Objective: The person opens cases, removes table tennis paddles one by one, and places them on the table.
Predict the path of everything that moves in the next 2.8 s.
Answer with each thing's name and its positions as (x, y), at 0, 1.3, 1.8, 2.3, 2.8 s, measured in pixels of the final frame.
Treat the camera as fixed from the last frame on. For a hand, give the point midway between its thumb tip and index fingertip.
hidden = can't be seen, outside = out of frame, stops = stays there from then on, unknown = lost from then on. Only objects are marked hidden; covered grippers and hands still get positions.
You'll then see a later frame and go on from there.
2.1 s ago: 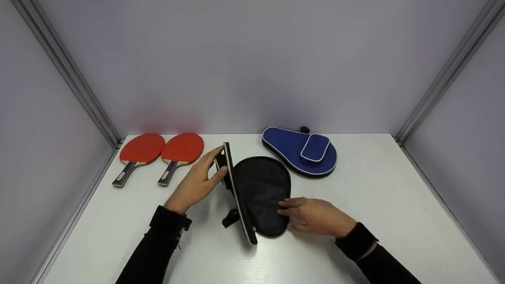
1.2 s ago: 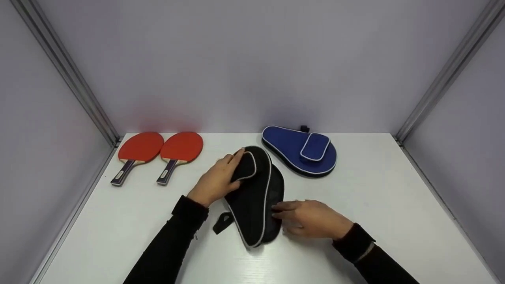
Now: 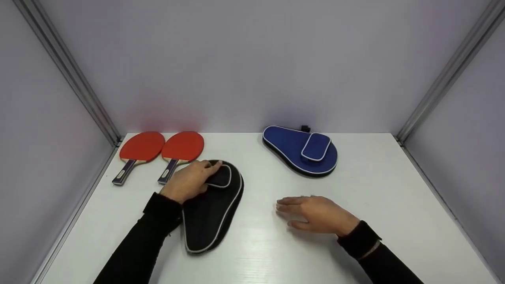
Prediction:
black paddle case: (211, 204) (192, 209) stops
left hand: (216, 172) (204, 178) stops
right hand: (284, 214) (313, 174) (323, 155) (322, 147) (320, 153)

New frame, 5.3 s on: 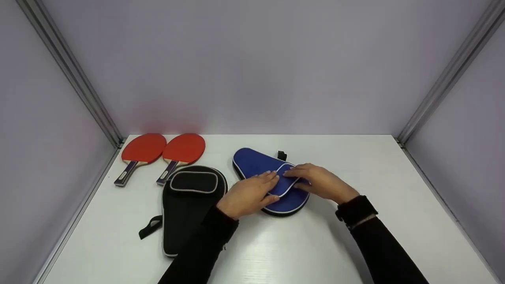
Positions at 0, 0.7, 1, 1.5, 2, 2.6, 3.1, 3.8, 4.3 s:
blue paddle case: (271, 180) (271, 180) (271, 180) (272, 180) (271, 180) (272, 179) (273, 175) (272, 167) (272, 165)
left hand: (278, 185) (283, 186) (283, 186) (287, 188) (287, 189) (290, 188) (293, 181) (293, 171) (293, 169)
right hand: (291, 180) (305, 172) (314, 174) (306, 180) (309, 179) (312, 179) (316, 181) (314, 185) (308, 191)

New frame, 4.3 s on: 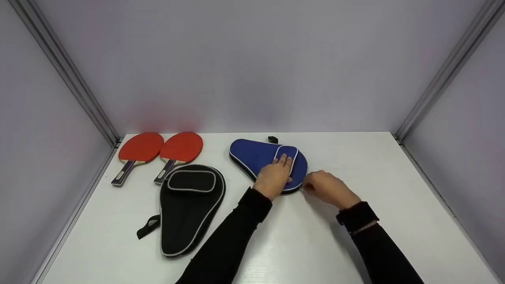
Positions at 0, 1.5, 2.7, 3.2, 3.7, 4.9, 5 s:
blue paddle case: (270, 163) (282, 172) (281, 169) (281, 166) stops
left hand: (291, 167) (273, 173) (272, 170) (272, 167) (272, 167) stops
right hand: (306, 189) (325, 178) (323, 177) (320, 180) (313, 184) stops

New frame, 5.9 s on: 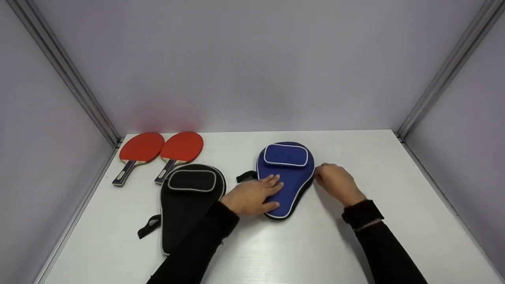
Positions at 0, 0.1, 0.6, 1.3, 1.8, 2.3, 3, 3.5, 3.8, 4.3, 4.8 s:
blue paddle case: (285, 177) (285, 178) (282, 186) (282, 187) (282, 187) (280, 187) (275, 179) (269, 172) (267, 168) (263, 163) (262, 163)
left hand: (281, 193) (282, 196) (284, 209) (292, 201) (294, 204) unknown
right hand: (318, 178) (318, 177) (316, 177) (315, 177) (314, 176) (313, 177) (307, 181) (305, 184) (306, 186) (306, 191) (297, 196)

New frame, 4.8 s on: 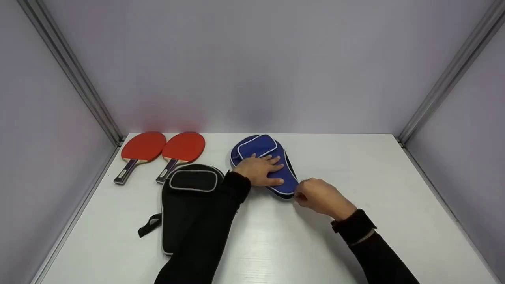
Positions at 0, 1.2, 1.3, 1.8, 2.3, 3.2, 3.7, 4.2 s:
blue paddle case: (263, 164) (263, 163) (263, 164) (263, 165) (266, 173) (272, 184) stops
left hand: (283, 173) (283, 173) (283, 173) (283, 174) (283, 185) (283, 210) (289, 216) (287, 211)
right hand: (298, 198) (280, 196) (280, 196) (287, 194) (304, 184) (309, 189) (312, 188) (308, 189)

